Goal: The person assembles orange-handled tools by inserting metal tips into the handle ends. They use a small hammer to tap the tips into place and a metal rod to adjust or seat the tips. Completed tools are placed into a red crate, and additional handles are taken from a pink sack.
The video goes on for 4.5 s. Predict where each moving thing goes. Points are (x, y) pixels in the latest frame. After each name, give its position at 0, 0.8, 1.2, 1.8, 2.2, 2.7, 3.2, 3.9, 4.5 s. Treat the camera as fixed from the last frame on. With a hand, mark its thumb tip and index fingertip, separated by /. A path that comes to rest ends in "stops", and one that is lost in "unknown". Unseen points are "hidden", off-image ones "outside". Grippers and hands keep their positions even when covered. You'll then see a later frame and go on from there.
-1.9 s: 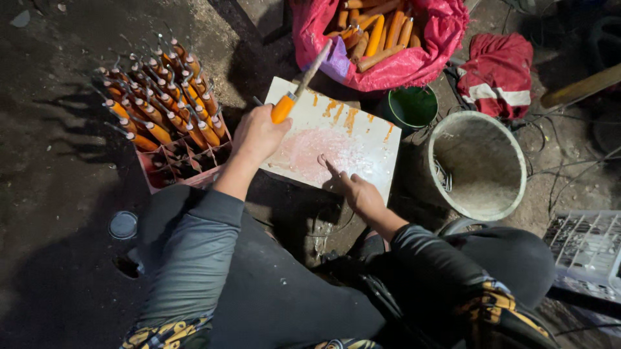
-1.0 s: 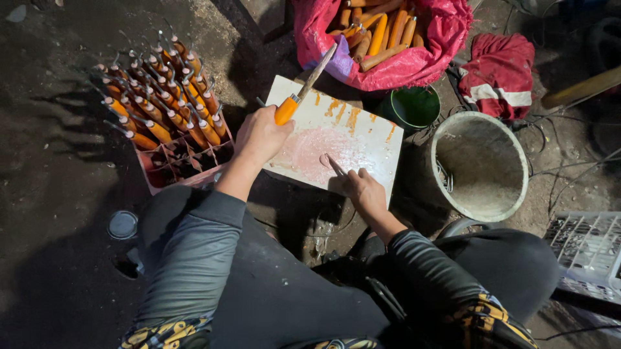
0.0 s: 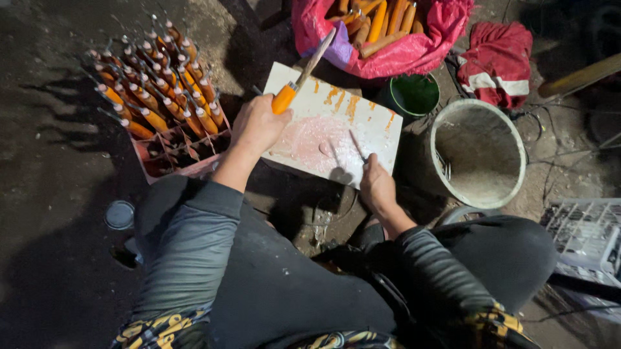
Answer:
thin brown mixing stick: (360, 151) (323, 173) (318, 187) (342, 179) (317, 169) (307, 171) (311, 162) (334, 164) (334, 162)
right hand: (362, 170)/(366, 165) (328, 181)/(329, 189) (322, 193)/(326, 201) (343, 190)/(341, 194) (323, 178)/(327, 185) (312, 176)/(317, 184) (320, 169)/(324, 180) (342, 164)/(339, 177) (344, 174)/(345, 171)

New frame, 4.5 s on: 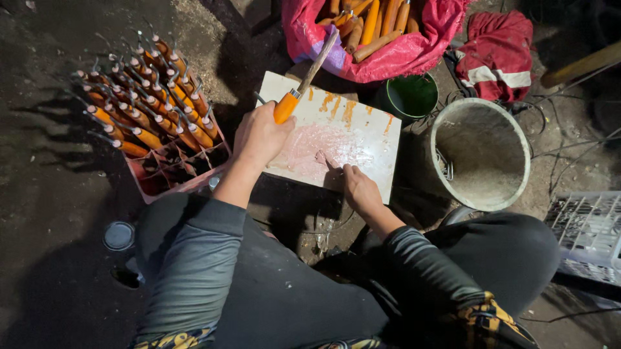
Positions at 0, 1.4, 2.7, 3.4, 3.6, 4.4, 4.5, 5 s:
orange wooden tool handle: (285, 109) (280, 111) (275, 112) (274, 124) (274, 131) (312, 193) (313, 192) (275, 152)
long pale wooden stick with pink tip: (315, 66) (311, 66) (303, 72) (302, 82) (304, 91) (339, 144) (343, 144) (291, 118)
thin brown mixing stick: (336, 166) (344, 149) (334, 158) (332, 157) (336, 153) (350, 166) stops
bent metal rod: (259, 98) (253, 100) (249, 103) (248, 116) (249, 124) (315, 146) (321, 148) (351, 158)
left hand: (295, 119)/(281, 116) (289, 121)/(275, 119) (285, 122)/(273, 119) (284, 136)/(272, 134) (283, 144)/(272, 141) (333, 179)/(338, 182) (333, 180)/(337, 180) (287, 154)/(280, 144)
right hand: (346, 177)/(347, 173) (353, 164)/(350, 155) (348, 172)/(341, 162) (350, 176)/(337, 161) (352, 171)/(342, 156) (344, 174)/(344, 194) (338, 173)/(338, 188) (353, 159)/(345, 164)

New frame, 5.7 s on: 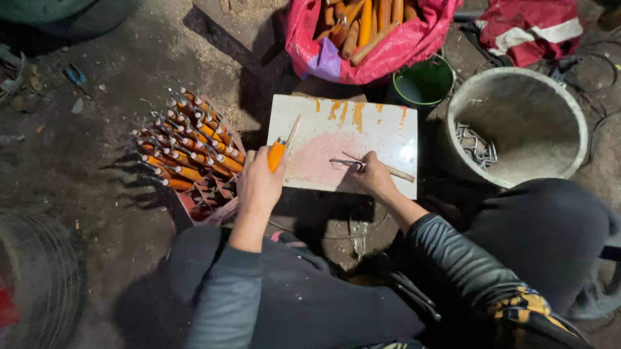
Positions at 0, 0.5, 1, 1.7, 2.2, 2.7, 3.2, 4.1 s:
orange wooden tool handle: (275, 159) (292, 149) (294, 152) (303, 169) (300, 170) (294, 165) stops
long pale wooden stick with pink tip: (290, 138) (280, 127) stops
left hand: (281, 163)/(270, 151) (307, 148)/(292, 147) (307, 146)/(289, 144) (294, 137)/(315, 144) (288, 135)/(304, 139) (286, 134)/(292, 141) (289, 136)/(300, 141) (310, 144)/(302, 144)
right hand: (353, 165)/(365, 161) (356, 168)/(360, 168) (358, 179)/(358, 187) (355, 174)/(362, 173) (362, 166)/(365, 171) (353, 174)/(353, 179) (355, 165)/(358, 177) (358, 170)/(365, 178)

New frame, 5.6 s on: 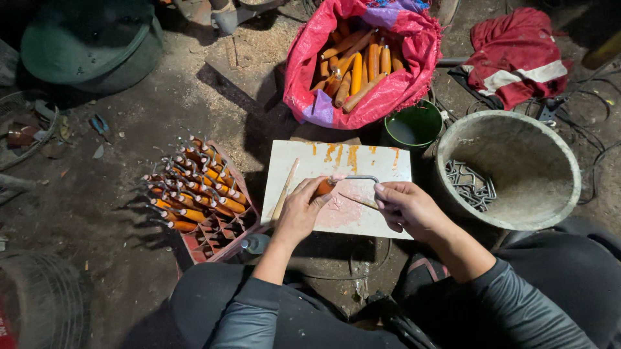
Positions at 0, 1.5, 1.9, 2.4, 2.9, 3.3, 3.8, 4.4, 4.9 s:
orange wooden tool handle: (323, 188) (325, 212) (315, 192) (326, 197) (325, 195) (327, 200) (329, 204) (326, 192) (328, 217)
bent metal rod: (367, 178) (364, 205) (382, 183) (360, 186) (359, 189) (362, 183) (357, 189) (368, 186) (367, 209)
left hand: (331, 197)/(324, 176) (328, 219)/(332, 202) (320, 203)/(321, 183) (328, 207)/(332, 190) (327, 203)/(331, 187) (330, 202)/(336, 187) (332, 201)/(339, 187) (327, 198)/(333, 183) (330, 221)/(334, 208)
right hand: (379, 189)/(386, 208) (375, 219)/(384, 217) (398, 200)/(397, 212) (371, 198)/(369, 215) (368, 204)/(368, 220) (372, 198)/(371, 217) (363, 204)/(356, 219) (375, 204)/(372, 219) (380, 222)/(394, 223)

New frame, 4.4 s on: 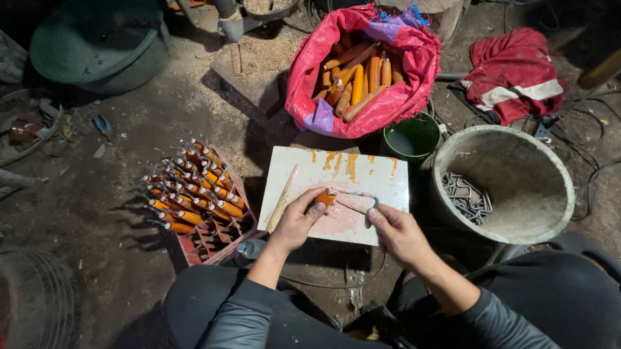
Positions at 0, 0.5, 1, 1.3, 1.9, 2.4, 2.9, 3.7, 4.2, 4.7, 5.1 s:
orange wooden tool handle: (323, 201) (324, 225) (327, 230) (328, 231) (324, 246) (317, 235) (301, 233) (287, 256) (288, 258) (278, 260) (288, 220)
bent metal rod: (365, 196) (363, 218) (352, 231) (350, 232) (354, 239) (348, 237) (332, 231) (329, 241) (325, 241) (329, 236) (350, 203)
left hand: (324, 206)/(330, 192) (327, 230)/(331, 216) (328, 235)/(334, 223) (329, 235)/(336, 223) (325, 248)/(329, 250) (315, 232)/(320, 225) (310, 249)/(311, 228) (301, 239)/(313, 253) (306, 244)/(316, 241) (299, 248)/(308, 255) (292, 231)/(300, 222)
right hand: (371, 213)/(368, 228) (375, 232)/(389, 233) (356, 245)/(371, 244) (351, 246)/(364, 242) (359, 254)/(372, 250) (352, 248)/(366, 247) (332, 247)/(344, 245) (335, 253)/(352, 251) (325, 254)/(340, 252) (336, 247)/(351, 243) (365, 216)/(374, 217)

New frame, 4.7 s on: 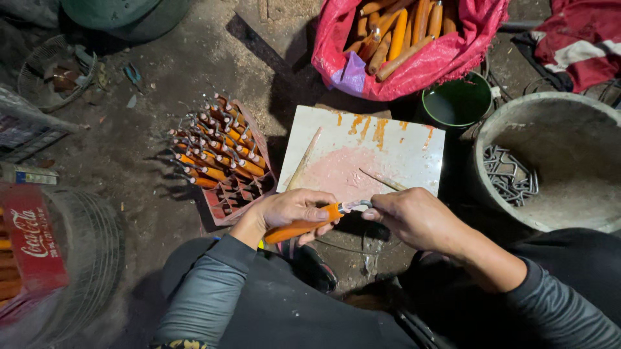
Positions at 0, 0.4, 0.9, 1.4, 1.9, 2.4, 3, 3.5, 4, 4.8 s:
orange wooden tool handle: (304, 224) (317, 183) (323, 166) (324, 164) (328, 163) (335, 167) (327, 160) (331, 180) (317, 191) (318, 215)
bent metal rod: (360, 205) (388, 171) (375, 159) (371, 163) (376, 157) (373, 160) (383, 163) (376, 176) (359, 193) (354, 209)
left hand: (327, 214)/(336, 222) (321, 196)/(330, 186) (333, 181)/(336, 158) (337, 177)/(339, 154) (338, 175)/(339, 153) (346, 175)/(345, 156) (343, 171)/(339, 148) (344, 192)/(347, 169) (345, 203)/(347, 182) (333, 221)/(336, 212)
right hand: (367, 218)/(384, 214) (404, 187)/(415, 189) (389, 172)/(387, 198) (383, 176)/(384, 201) (391, 169)/(393, 196) (379, 175)/(372, 195) (389, 178)/(387, 200) (377, 191)/(397, 202) (357, 209)/(375, 214) (358, 227)/(371, 222)

